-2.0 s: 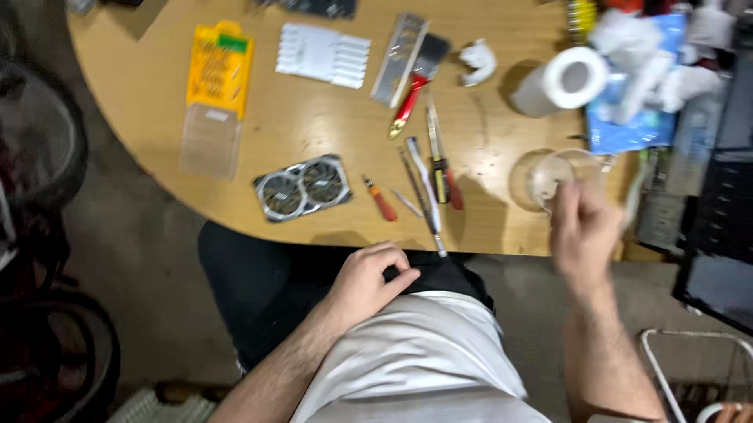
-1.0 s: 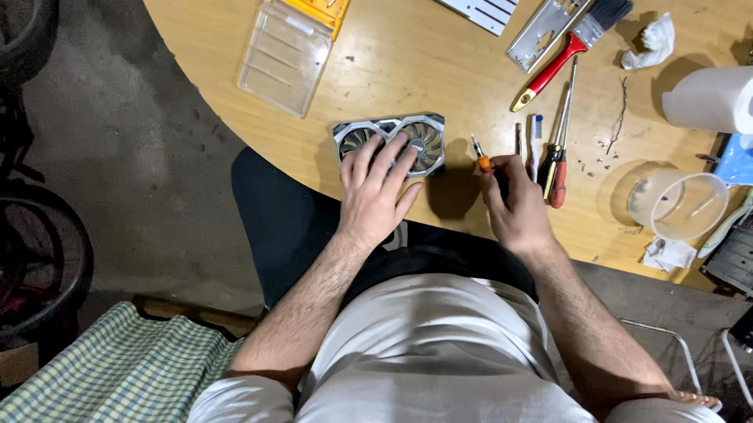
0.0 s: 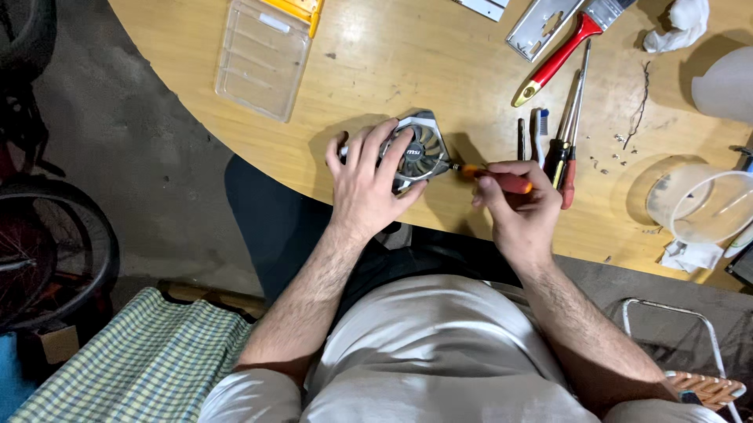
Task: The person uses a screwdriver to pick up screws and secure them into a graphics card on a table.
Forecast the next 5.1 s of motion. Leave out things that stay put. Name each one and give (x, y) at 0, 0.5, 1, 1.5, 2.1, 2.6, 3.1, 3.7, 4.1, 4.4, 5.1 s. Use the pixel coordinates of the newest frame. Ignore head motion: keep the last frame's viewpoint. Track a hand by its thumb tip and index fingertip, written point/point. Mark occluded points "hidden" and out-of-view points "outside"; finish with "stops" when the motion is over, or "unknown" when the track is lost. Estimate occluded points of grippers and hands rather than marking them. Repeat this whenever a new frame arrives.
dual-fan graphics card cooler: (395, 154) (403, 173) (416, 179) (414, 170) (420, 170) stops
orange and red precision screwdriver: (492, 177) (497, 213) (464, 190) (462, 176) (535, 242) (710, 221) (710, 166) (668, 210) (646, 222) (659, 223) (661, 244)
left hand: (417, 179)/(411, 132) (432, 185)/(388, 114) (406, 195)/(405, 157) (423, 186)/(424, 156) (419, 189)/(431, 165) (548, 228)/(531, 231) (563, 206)/(558, 212) (544, 203)/(546, 188) (537, 207)/(540, 195) (525, 207)/(536, 200) (513, 229)/(518, 222)
right hand: (481, 179)/(488, 169) (487, 197)/(473, 220) (439, 205)/(461, 189) (444, 187)/(459, 181) (494, 241)/(491, 241) (638, 200)/(654, 205) (627, 157)/(644, 166) (589, 211)/(608, 215) (568, 224)/(594, 229) (578, 232)/(609, 223) (568, 246)/(598, 247)

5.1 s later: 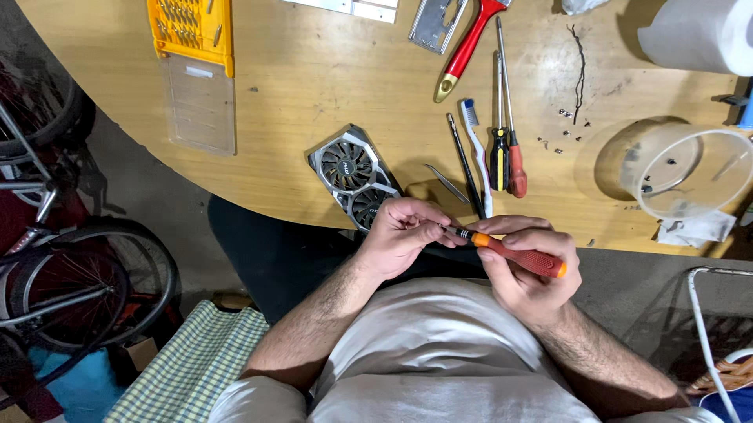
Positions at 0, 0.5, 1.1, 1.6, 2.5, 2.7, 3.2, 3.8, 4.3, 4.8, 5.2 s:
orange and red precision screwdriver: (508, 251) (502, 249) (431, 187) (381, 157) (370, 153) (370, 154) (371, 153) (365, 149) (362, 155) stops
left hand: (442, 231)/(448, 223) (436, 230)/(448, 214) (367, 199)/(352, 176) stops
right hand: (480, 248)/(510, 246) (473, 245)/(503, 243) (405, 192)/(425, 184) (366, 158)/(379, 147) (355, 159)/(364, 146) (354, 160)/(362, 147) (355, 159)/(367, 144) (351, 158)/(361, 143) (350, 159)/(362, 146) stops

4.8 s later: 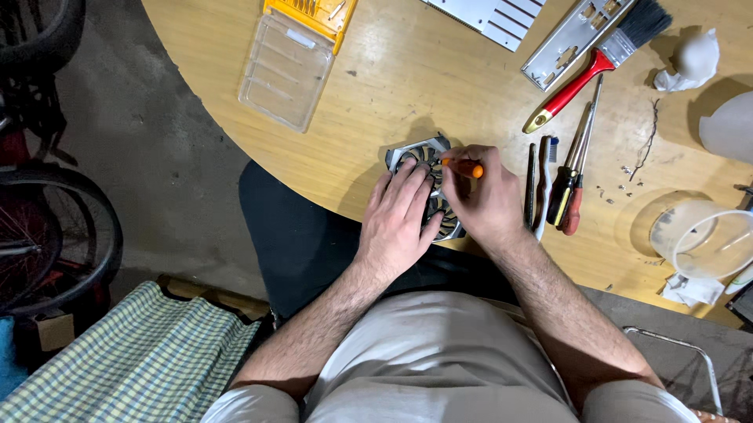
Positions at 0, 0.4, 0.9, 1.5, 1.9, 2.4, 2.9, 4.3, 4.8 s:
orange and red precision screwdriver: (460, 167) (461, 166) (462, 165) (462, 159) (455, 160) (447, 163) (442, 164) (436, 164) (452, 152)
right hand: (445, 167)/(463, 159) (444, 168)/(463, 160) (445, 167)/(467, 158) (441, 159)/(461, 153) (440, 161)/(457, 149) (455, 165)/(459, 162) (442, 165)/(457, 164) (438, 166)/(439, 166) (436, 164)/(438, 143)

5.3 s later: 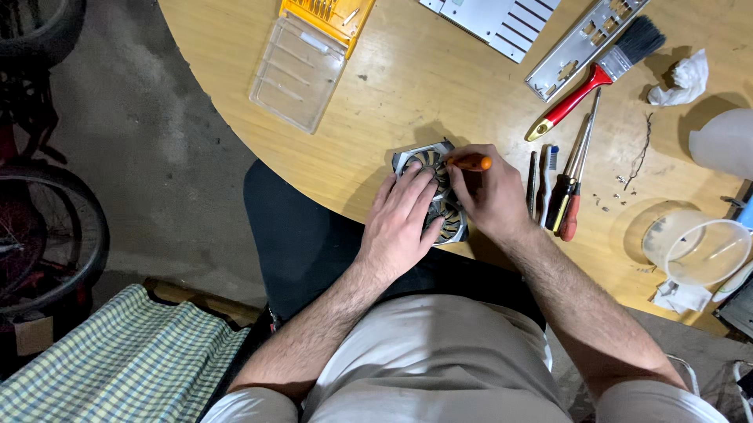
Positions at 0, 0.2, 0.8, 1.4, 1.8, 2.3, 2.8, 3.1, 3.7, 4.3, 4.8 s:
orange and red precision screwdriver: (468, 162) (467, 165) (461, 170) (466, 168) (468, 169) (462, 181) (456, 182) (453, 176) (476, 162) (465, 165) (467, 165)
left hand: (442, 217)/(436, 182) (442, 216)/(436, 181) (424, 192)/(426, 174) (441, 178)/(414, 145) (438, 188)/(420, 141) (485, 191)/(468, 167) (479, 183)/(473, 168) (462, 179)/(462, 165) (447, 190)/(423, 153) (432, 184)/(427, 153) (433, 182)/(426, 152)
right hand: (452, 167)/(457, 156) (451, 170)/(458, 159) (448, 170)/(451, 164) (449, 170)/(457, 163) (450, 171)/(459, 163) (447, 172)/(456, 172) (443, 172)/(452, 178) (440, 168)/(448, 174) (447, 166)/(452, 164) stops

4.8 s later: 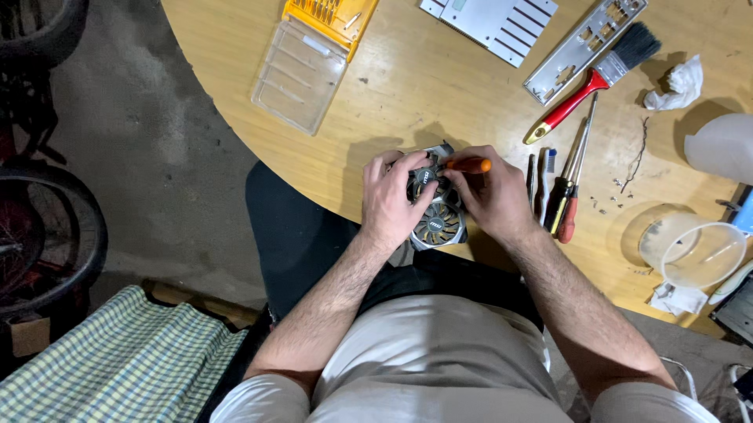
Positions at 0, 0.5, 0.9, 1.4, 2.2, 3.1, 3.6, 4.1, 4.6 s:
orange and red precision screwdriver: (466, 166) (457, 171) (452, 169) (445, 167) (450, 168) (450, 171) (470, 177) stops
left hand: (433, 183)/(426, 153) (431, 183)/(425, 152) (442, 182)/(449, 155) (439, 168)/(445, 168) (453, 178)/(438, 145) (451, 173)/(444, 163) (444, 180)/(442, 160) (440, 176)/(438, 160) (441, 180)/(444, 158)
right hand: (447, 172)/(455, 161) (447, 176)/(445, 162) (445, 177)/(442, 160) (438, 183)/(455, 166) (467, 171)/(465, 172) (454, 176)/(469, 176) (445, 179)/(451, 167) stops

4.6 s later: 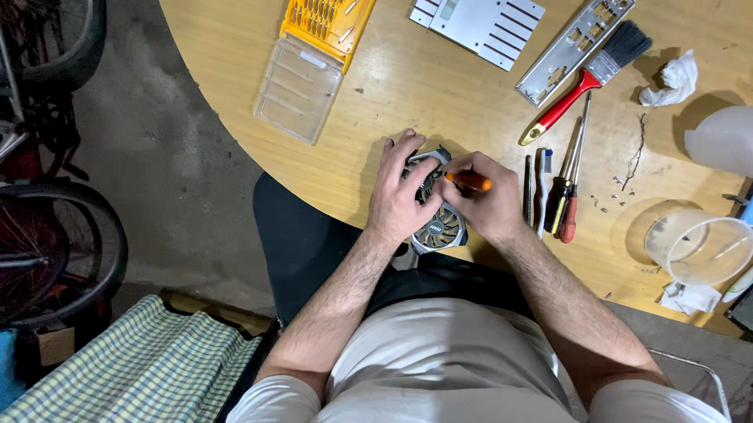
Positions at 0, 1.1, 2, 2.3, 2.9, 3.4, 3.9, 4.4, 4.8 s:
orange and red precision screwdriver: (467, 180) (464, 168) (465, 165) (466, 167) (464, 167) (462, 169) (455, 182) (453, 188) (450, 190)
left hand: (437, 182)/(438, 160) (438, 181)/(431, 162) (437, 184)/(431, 163) (437, 184)/(431, 163) (438, 185)/(431, 163) (436, 187)/(431, 163) (431, 191)/(430, 162) (427, 191)/(426, 169) (458, 192)/(463, 183)

